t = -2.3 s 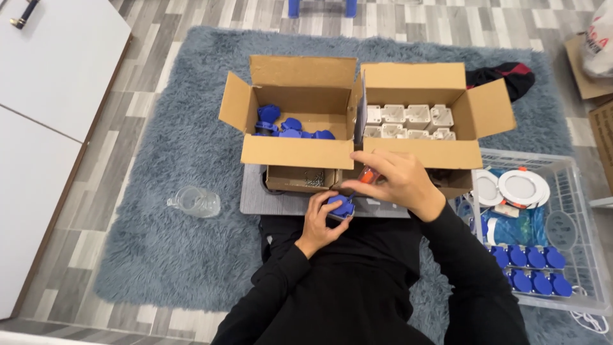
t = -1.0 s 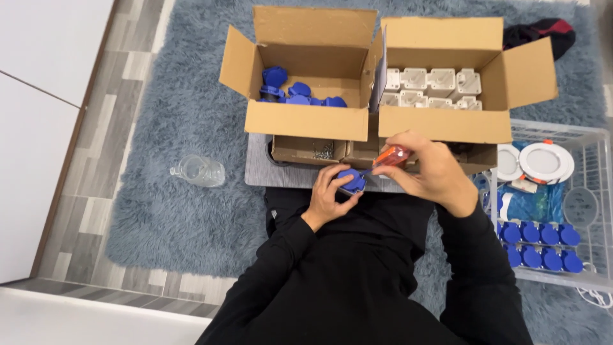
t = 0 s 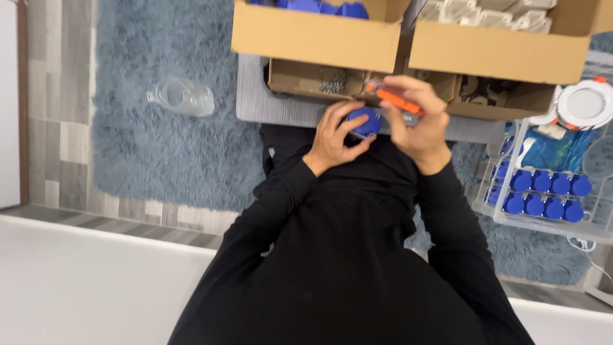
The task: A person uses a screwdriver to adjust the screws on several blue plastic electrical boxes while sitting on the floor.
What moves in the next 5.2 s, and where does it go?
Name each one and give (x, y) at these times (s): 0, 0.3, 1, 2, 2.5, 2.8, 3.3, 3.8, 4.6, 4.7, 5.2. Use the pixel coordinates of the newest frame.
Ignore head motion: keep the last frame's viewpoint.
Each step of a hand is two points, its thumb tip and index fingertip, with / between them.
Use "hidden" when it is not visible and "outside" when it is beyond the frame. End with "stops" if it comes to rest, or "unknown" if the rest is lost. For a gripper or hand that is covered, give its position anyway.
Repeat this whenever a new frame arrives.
orange-handled screwdriver: (395, 100) (393, 99) (455, 132) (455, 137) (458, 142) (461, 148) (477, 148) (476, 148) (467, 139) (454, 137) (427, 136)
left hand: (375, 135)/(370, 114) (375, 138)/(370, 115) (338, 125)/(337, 97) (343, 128)/(349, 117) (347, 134)/(352, 126) (346, 144)/(353, 135) (360, 152)/(366, 143) (378, 165)/(383, 134) (376, 135)/(375, 112) stops
right hand: (380, 100)/(406, 94) (378, 101)/(404, 91) (489, 140)/(509, 133) (486, 144)/(504, 136) (486, 147)/(518, 132) (474, 154)/(530, 128) (490, 154)/(562, 134) (477, 152)/(568, 131) (453, 146)/(530, 126) (440, 143)/(509, 119) (421, 144)/(459, 109)

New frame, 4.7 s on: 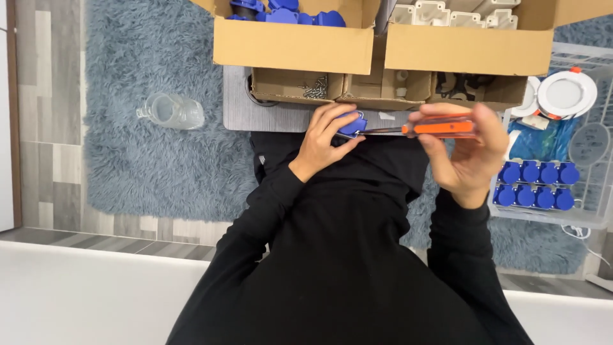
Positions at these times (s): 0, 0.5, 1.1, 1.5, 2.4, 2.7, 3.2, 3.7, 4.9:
orange-handled screwdriver: (431, 128) (405, 129) (409, 133) (404, 132) (405, 126) (412, 135) (403, 134) (408, 122) (409, 123)
right hand: (420, 136)/(476, 107) (402, 138)/(431, 101) (403, 141)/(410, 96) (394, 142)/(414, 97) (394, 137)/(411, 94) (372, 135)/(406, 93) (398, 141)/(397, 107) (384, 125)/(400, 82) (407, 142)/(410, 90)

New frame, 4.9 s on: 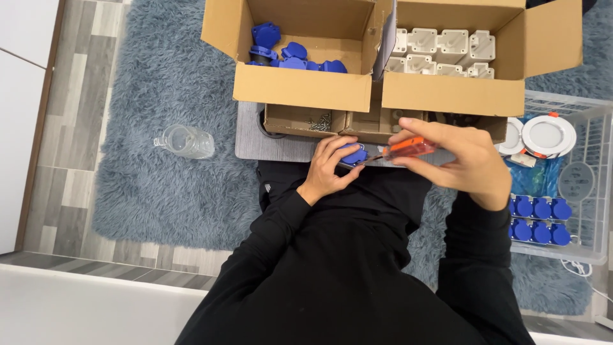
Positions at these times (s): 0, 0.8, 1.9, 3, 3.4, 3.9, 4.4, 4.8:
orange-handled screwdriver: (402, 148) (397, 154) (404, 152) (355, 134) (380, 133) (424, 166) (420, 169) (420, 170)
left hand: (361, 166)/(358, 146) (365, 166)/(361, 146) (363, 167)/(359, 146) (361, 168)/(357, 147) (358, 164)/(356, 148) (328, 155)/(320, 133) (321, 152)/(328, 145) (319, 154)/(320, 153)
right hand: (402, 165)/(402, 119) (397, 165)/(394, 135) (388, 160)/(410, 125) (347, 135)/(360, 131) (371, 137)/(395, 132) (439, 169)/(464, 163) stops

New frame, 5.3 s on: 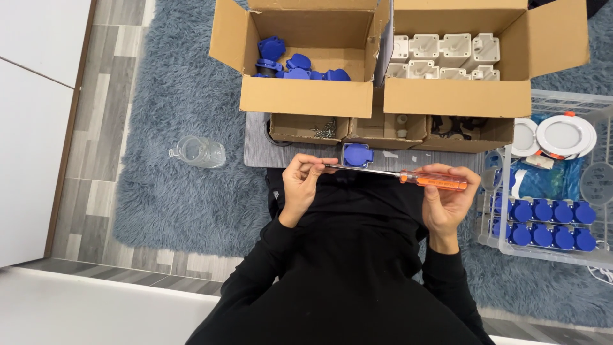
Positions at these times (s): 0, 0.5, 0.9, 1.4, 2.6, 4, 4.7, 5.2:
orange-handled screwdriver: (418, 178) (399, 180) (369, 176) (314, 156) (345, 150) (350, 157) stops
left hand: (321, 163)/(321, 162) (362, 199)/(359, 168) (362, 187)/(369, 165) (331, 167)/(305, 144) (340, 146)/(360, 128) (362, 169)/(367, 135) (348, 154)/(368, 136) (346, 153)/(370, 136)
right hand: (427, 181)/(454, 171) (407, 181)/(436, 157) (362, 194)/(387, 156) (353, 177)/(369, 154) stops

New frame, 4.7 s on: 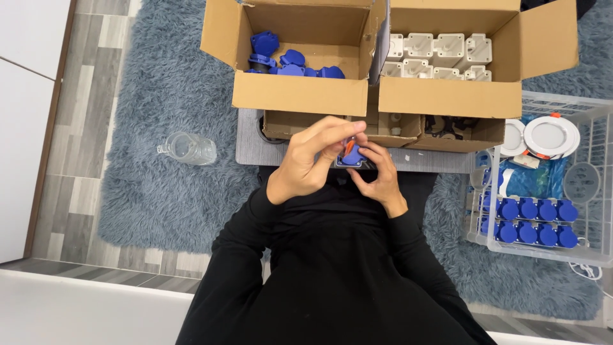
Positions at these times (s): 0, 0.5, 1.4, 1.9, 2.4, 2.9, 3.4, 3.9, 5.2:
left hand: (345, 142)/(365, 125) (343, 142)/(367, 125) (365, 165)/(370, 131) (358, 154)/(366, 130) (346, 150)/(368, 133) (363, 171)/(367, 136) (362, 161)/(365, 135) (350, 151)/(366, 131) (347, 149)/(364, 128)

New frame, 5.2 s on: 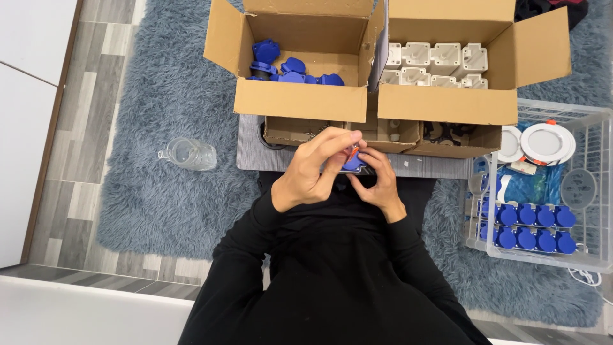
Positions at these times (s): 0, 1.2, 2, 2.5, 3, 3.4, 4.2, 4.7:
orange-handled screwdriver: (351, 151) (325, 152) (301, 133) (301, 136) (267, 158) (291, 181) (257, 170) (226, 161)
left hand: (347, 153)/(364, 132) (294, 158)/(284, 140) (314, 132)/(290, 126) (314, 135)/(291, 129) (284, 158)/(228, 165) (304, 191)/(241, 173) (276, 180)/(199, 171) (239, 161)/(157, 167)
right hand: (348, 173)/(360, 155) (347, 184)/(355, 165) (348, 175)/(359, 157) (348, 176)/(359, 159) (351, 178)/(365, 159) (370, 179)/(366, 161) (346, 160)/(349, 155) (313, 135)/(308, 137)

